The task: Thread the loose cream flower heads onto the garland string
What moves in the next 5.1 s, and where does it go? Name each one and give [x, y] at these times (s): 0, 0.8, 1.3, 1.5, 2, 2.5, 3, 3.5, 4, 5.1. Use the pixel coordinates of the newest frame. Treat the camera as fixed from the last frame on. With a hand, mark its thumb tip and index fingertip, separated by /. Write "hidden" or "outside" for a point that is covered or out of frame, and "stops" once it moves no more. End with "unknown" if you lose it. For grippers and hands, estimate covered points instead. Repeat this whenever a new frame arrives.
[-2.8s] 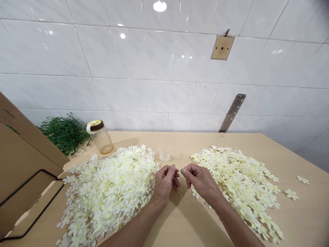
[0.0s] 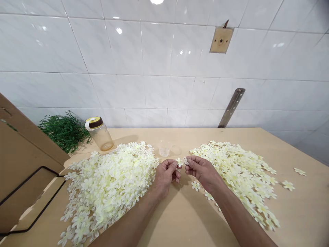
right hand: [187, 160]/[187, 161] [188, 161]/[187, 163] [183, 161]/[183, 163] [181, 163]/[182, 163] [181, 164]/[181, 167] [182, 164]/[182, 165] [183, 163]/[180, 165] [185, 165]/[181, 164] [182, 165]/[180, 165] [187, 166]/[184, 171]

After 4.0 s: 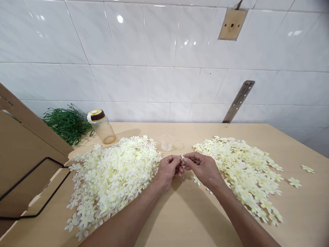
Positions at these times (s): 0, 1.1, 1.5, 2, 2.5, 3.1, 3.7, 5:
small stack of cream flower heads: [184, 158] [186, 161] [187, 159] [186, 159] [186, 159] [185, 160] [190, 155] [188, 160]
right hand: [184, 159]/[183, 159] [189, 160]/[187, 165] [189, 159]/[185, 162] [189, 159]/[185, 163] [189, 159]/[185, 162] [188, 161]/[184, 162] [191, 152]/[191, 157] [191, 156]/[189, 156]

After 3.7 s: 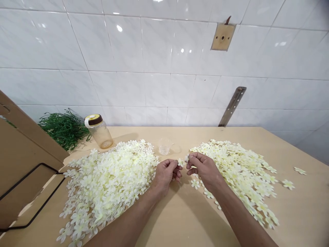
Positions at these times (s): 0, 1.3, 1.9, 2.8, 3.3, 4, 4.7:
small stack of cream flower heads: [187, 159] [185, 163] [185, 165] [181, 167] [181, 162] stops
left hand: [180, 161]/[179, 167] [179, 161]/[179, 166] [179, 161]/[179, 167] [175, 156]/[175, 162] [178, 161]/[179, 166] stops
right hand: [188, 156]/[188, 161] [188, 160]/[186, 160] [187, 163]/[189, 163] [181, 166]/[182, 171] [181, 163]/[182, 163] [182, 162]/[180, 166] [184, 164]/[181, 168]

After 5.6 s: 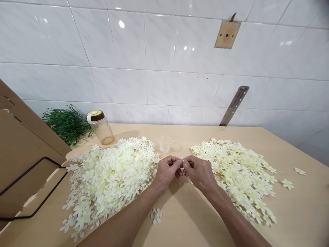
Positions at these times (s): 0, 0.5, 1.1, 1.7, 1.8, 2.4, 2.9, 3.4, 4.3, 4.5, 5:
left hand: [184, 161]/[182, 164] [180, 161]/[180, 163] [181, 161]/[181, 165] [178, 157]/[177, 163] [177, 157]/[177, 162] [179, 158]/[179, 163] [182, 158]/[180, 164] [182, 157]/[181, 163] [181, 159]/[182, 164] stops
right hand: [186, 162]/[184, 168] [184, 160]/[182, 163] [186, 161]/[184, 164] [187, 154]/[188, 161] [187, 154]/[188, 162] [183, 160]/[182, 162] [185, 162]/[182, 166] [186, 162]/[185, 169] [186, 162]/[185, 165] [186, 162]/[184, 165] [182, 160]/[182, 164]

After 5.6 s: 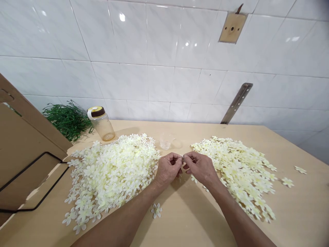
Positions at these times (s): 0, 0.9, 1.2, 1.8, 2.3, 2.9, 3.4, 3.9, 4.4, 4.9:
left hand: [182, 158]/[183, 161] [183, 155]/[183, 160] [183, 155]/[183, 161] [184, 156]/[183, 162] [183, 157]/[183, 160] [181, 158]/[182, 162] [180, 156]/[181, 161] [174, 151]/[174, 155] [174, 150]/[174, 155] [180, 156]/[181, 160]

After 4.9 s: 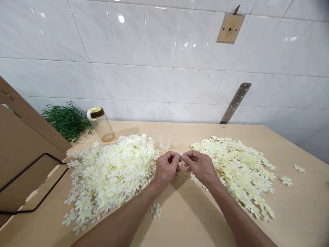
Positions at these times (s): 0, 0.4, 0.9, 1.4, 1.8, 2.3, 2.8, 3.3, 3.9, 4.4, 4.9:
left hand: [180, 155]/[180, 160] [179, 154]/[180, 158] [178, 154]/[180, 159] [182, 156]/[184, 158] [179, 156]/[179, 156] [179, 155]/[180, 157] [180, 156]/[180, 158] [180, 156]/[180, 158] [175, 151]/[174, 156] [176, 152]/[176, 157] [184, 156]/[182, 160]
right hand: [182, 155]/[183, 158] [185, 154]/[184, 157] [184, 155]/[184, 158] [180, 159]/[180, 158] [181, 159]/[181, 163] [179, 160]/[181, 165] [183, 157]/[183, 163] [183, 157]/[183, 163] [182, 158]/[183, 164] [185, 152]/[188, 164] [186, 154]/[187, 166]

